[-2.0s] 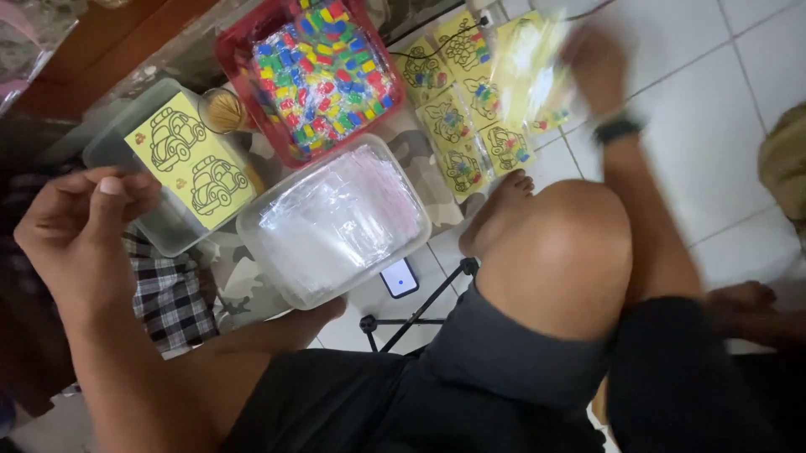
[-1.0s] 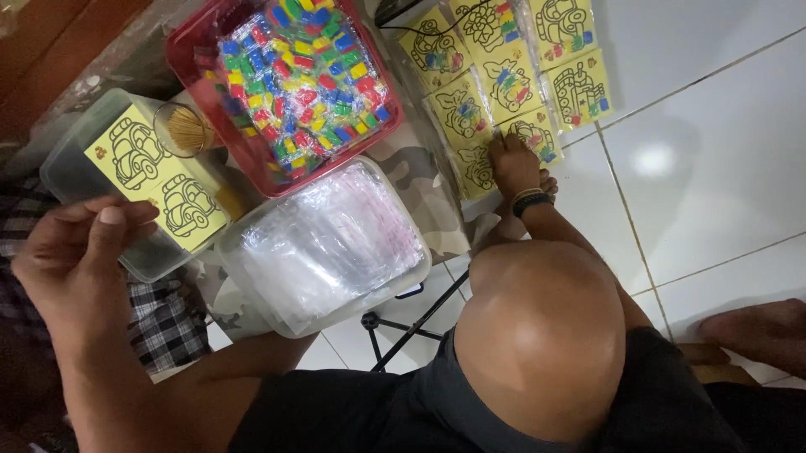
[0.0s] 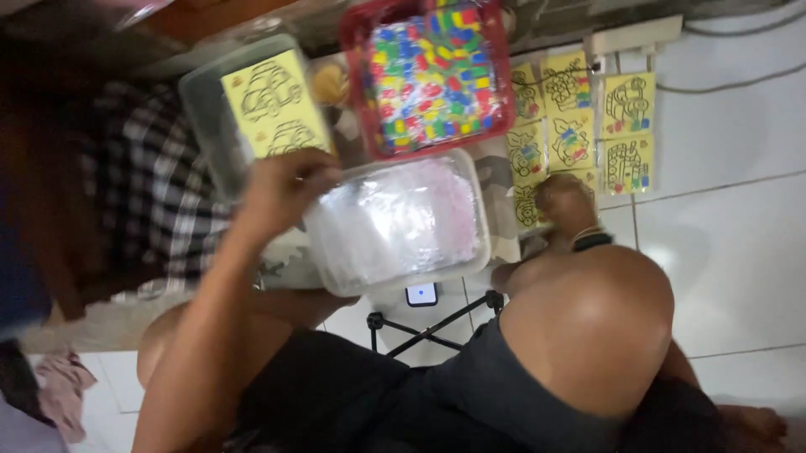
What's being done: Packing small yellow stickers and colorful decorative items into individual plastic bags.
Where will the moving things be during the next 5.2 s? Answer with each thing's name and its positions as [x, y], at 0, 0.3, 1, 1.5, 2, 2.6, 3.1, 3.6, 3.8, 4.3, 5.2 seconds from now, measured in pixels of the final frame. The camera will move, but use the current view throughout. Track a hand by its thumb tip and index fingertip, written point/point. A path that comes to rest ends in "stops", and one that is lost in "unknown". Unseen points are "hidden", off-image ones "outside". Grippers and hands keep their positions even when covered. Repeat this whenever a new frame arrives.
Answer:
clear plastic bag: hidden hidden [394, 214] [404, 220] [396, 227] [370, 192] [363, 153] [346, 154] [334, 150] [171, 82] [150, 109]
yellow card with car drawing: [290, 138] [290, 138] [290, 138] [290, 138] [290, 138] [290, 138] [290, 138] [290, 138] [290, 138] [290, 138] [326, 175]
left hand: [329, 174]/[333, 162] [379, 209]/[374, 175] [377, 188]/[384, 191] [380, 219]/[381, 215] [368, 225]/[368, 220] [351, 216]/[357, 189] [350, 189]/[352, 160] [341, 174]/[340, 156] [330, 165]/[329, 152] [192, 123]/[184, 116] [155, 131]/[147, 116]
right hand: [551, 191]/[551, 187] [602, 51]/[603, 35] [366, 205]/[362, 188] [419, 218]/[419, 207] [413, 207]/[413, 200] [386, 169]/[375, 169] [377, 131]/[378, 117] [346, 165]/[345, 126] [356, 148]/[353, 138] [341, 179]/[329, 166] [326, 153]/[319, 148]

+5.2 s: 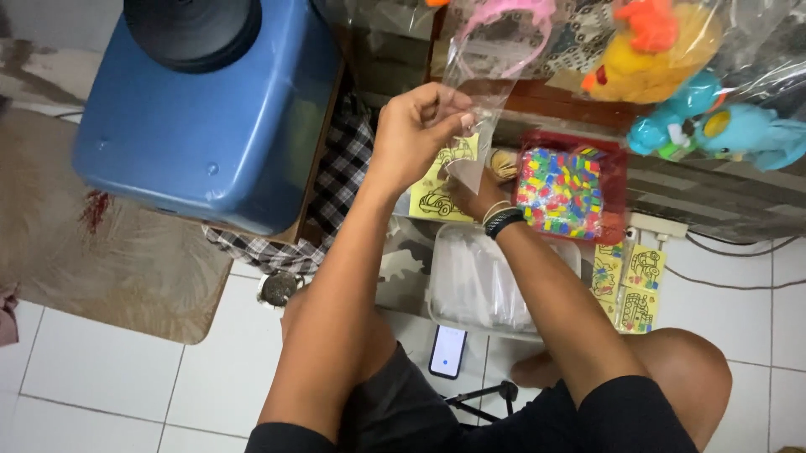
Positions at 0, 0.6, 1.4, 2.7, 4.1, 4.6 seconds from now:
clear plastic bag: [480, 107] [476, 111] [497, 111] [527, 176] [545, 164] [548, 159]
yellow card with car drawing: [437, 201] [428, 201] [622, 134] [630, 145] [553, 193] [565, 185]
left hand: [470, 119]/[469, 109] [468, 121]/[465, 112] [483, 144]/[478, 131] [526, 199]/[529, 184] [536, 184]/[540, 173] [519, 187]/[528, 178]
right hand: [452, 186]/[446, 179] [449, 196]/[435, 179] [620, 154]/[658, 130] [620, 150]/[630, 123] [546, 192]/[551, 179] [576, 171]/[585, 166]

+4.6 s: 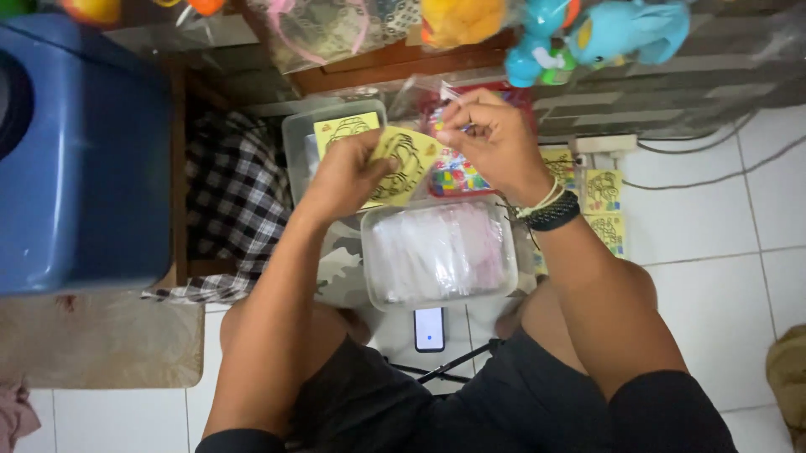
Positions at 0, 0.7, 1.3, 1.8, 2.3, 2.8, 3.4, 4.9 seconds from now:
clear plastic bag: [409, 136] [357, 122] [363, 122] [399, 143] [422, 154] [422, 153] [398, 139] [342, 108]
yellow card with car drawing: [401, 166] [354, 148] [365, 147] [394, 162] [410, 173] [414, 171] [393, 155] [338, 135]
small strip of colorful pieces: hidden hidden [473, 130] [469, 107] [445, 152] [432, 154] [415, 150] [359, 125]
left hand: [393, 171]/[401, 159] [345, 150]/[347, 134] [355, 151]/[351, 137] [384, 167]/[384, 151] [402, 176]/[400, 163] [406, 179]/[408, 161] [384, 166]/[383, 150] [328, 143]/[324, 121]
right hand: [438, 140]/[444, 132] [483, 177]/[482, 174] [483, 128]/[479, 123] [483, 98]/[487, 92] [447, 140]/[448, 133] [443, 140]/[442, 138] [453, 118]/[449, 108] [404, 148]/[402, 136]

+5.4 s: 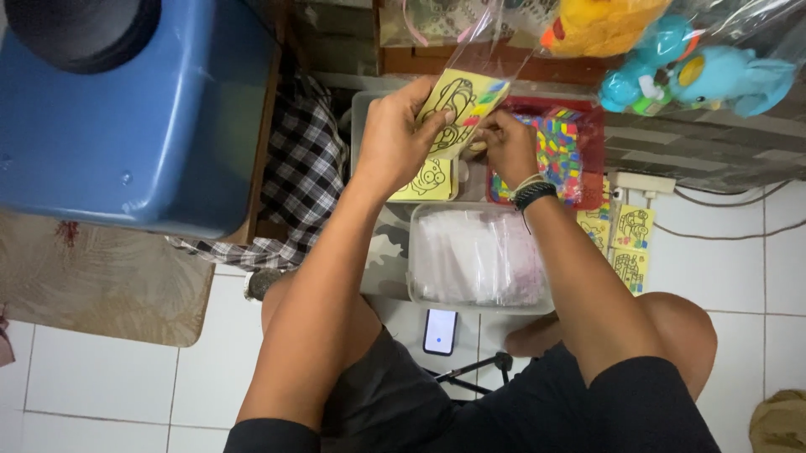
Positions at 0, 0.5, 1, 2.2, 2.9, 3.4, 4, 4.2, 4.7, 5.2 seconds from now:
clear plastic bag: [471, 86] [473, 93] [510, 146] [501, 141] [508, 144] [502, 143] [521, 133] [519, 138] [512, 145] [501, 148]
yellow card with car drawing: [458, 111] [461, 117] [487, 163] [493, 155] [500, 159] [496, 156] [512, 149] [513, 150] [509, 151] [499, 151]
small strip of colorful pieces: [481, 107] [484, 114] [511, 164] [514, 158] [495, 178] [506, 176] [515, 168] [507, 170] [504, 169] [492, 173]
thin wooden stick: hidden [549, 118] [550, 128] [513, 177] hidden hidden hidden hidden hidden hidden
left hand: [444, 119]/[449, 93] [451, 121]/[448, 111] [472, 164]/[481, 150] [491, 152]/[489, 146] [501, 133]/[506, 133] [485, 120]/[490, 111] [497, 127]/[483, 46] [505, 138]/[512, 81] [502, 138]/[516, 114] [488, 133]/[496, 110]
right hand: [484, 136]/[481, 132] [573, 115]/[574, 111] [577, 115]/[582, 113] [532, 143]/[540, 124] [533, 136]/[542, 122] [527, 140]/[528, 134] [553, 115]/[549, 137] [554, 116]/[543, 138] [557, 120]/[547, 128] [526, 143]/[534, 113]

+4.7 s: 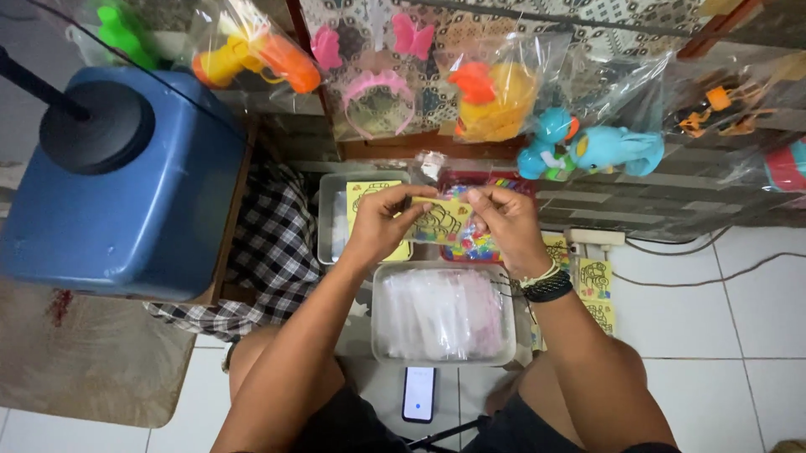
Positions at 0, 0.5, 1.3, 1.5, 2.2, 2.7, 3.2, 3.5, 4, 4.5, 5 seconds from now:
clear plastic bag: [441, 215] [433, 218] [437, 222] [437, 222] [466, 208] [660, 220] [643, 278] [590, 303] [518, 328] [511, 332] [518, 327]
yellow card with car drawing: [440, 220] [432, 221] [437, 222] [437, 222] [466, 208] [660, 220] [643, 278] [590, 303] [518, 328] [511, 332] [518, 327]
small strip of colorful pieces: [437, 235] [429, 239] [438, 240] [438, 245] [476, 234] [653, 240] [636, 298] [589, 318] [524, 340] [517, 346] [523, 339]
left hand: [431, 210]/[438, 192] [421, 207]/[424, 189] [425, 212]/[423, 201] [420, 212]/[419, 201] [416, 211]/[412, 204] [389, 186]/[388, 185] [365, 185]/[361, 200] [364, 189]/[360, 199] [369, 196]/[364, 211] [372, 196]/[367, 208] [382, 206]/[381, 213]
right hand: [473, 193]/[468, 200] [453, 213]/[455, 190] [463, 202]/[464, 201] [464, 200]/[467, 194] [489, 202]/[495, 197] [673, 216]/[680, 223] [660, 284]/[662, 286] [604, 306]/[607, 303] [534, 319]/[534, 316] [536, 330]/[537, 332] [541, 322]/[543, 332]

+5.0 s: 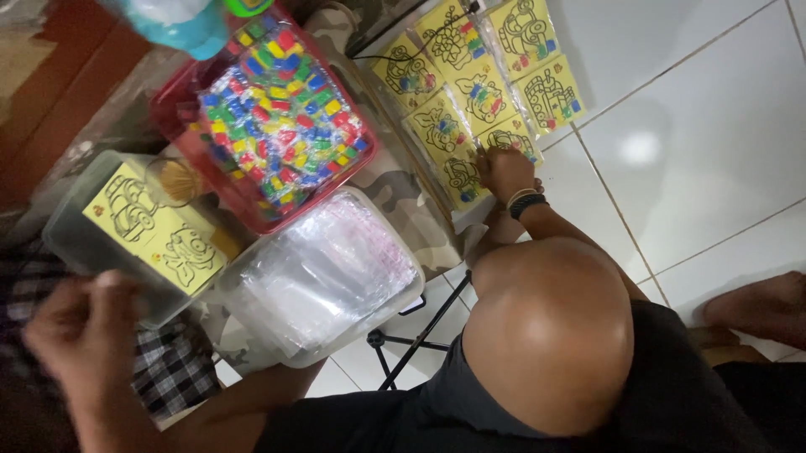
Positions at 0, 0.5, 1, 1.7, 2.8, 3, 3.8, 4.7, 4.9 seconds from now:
clear plastic bag: [463, 177] [431, 234] hidden hidden hidden hidden hidden hidden hidden
yellow card with car drawing: [463, 177] [431, 234] hidden hidden hidden hidden hidden hidden hidden
clear plastic bag: hidden hidden [315, 299] [332, 324] [231, 353] [186, 330] [122, 350] outside outside
left hand: [117, 277]/[124, 285] [314, 280]/[284, 248] [295, 272]/[293, 270] [317, 335]/[315, 319] [231, 367]/[233, 347] [194, 351]/[191, 335] [140, 366]/[126, 350] [3, 380]/outside [1, 385]/outside
right hand: [481, 160]/[491, 167] [430, 10]/outside [273, 308]/[277, 301] [336, 318]/[336, 327] [195, 349]/[179, 327] [173, 335]/[157, 313] [129, 366]/[99, 329] [210, 315]/[182, 307] [214, 293]/[185, 270]

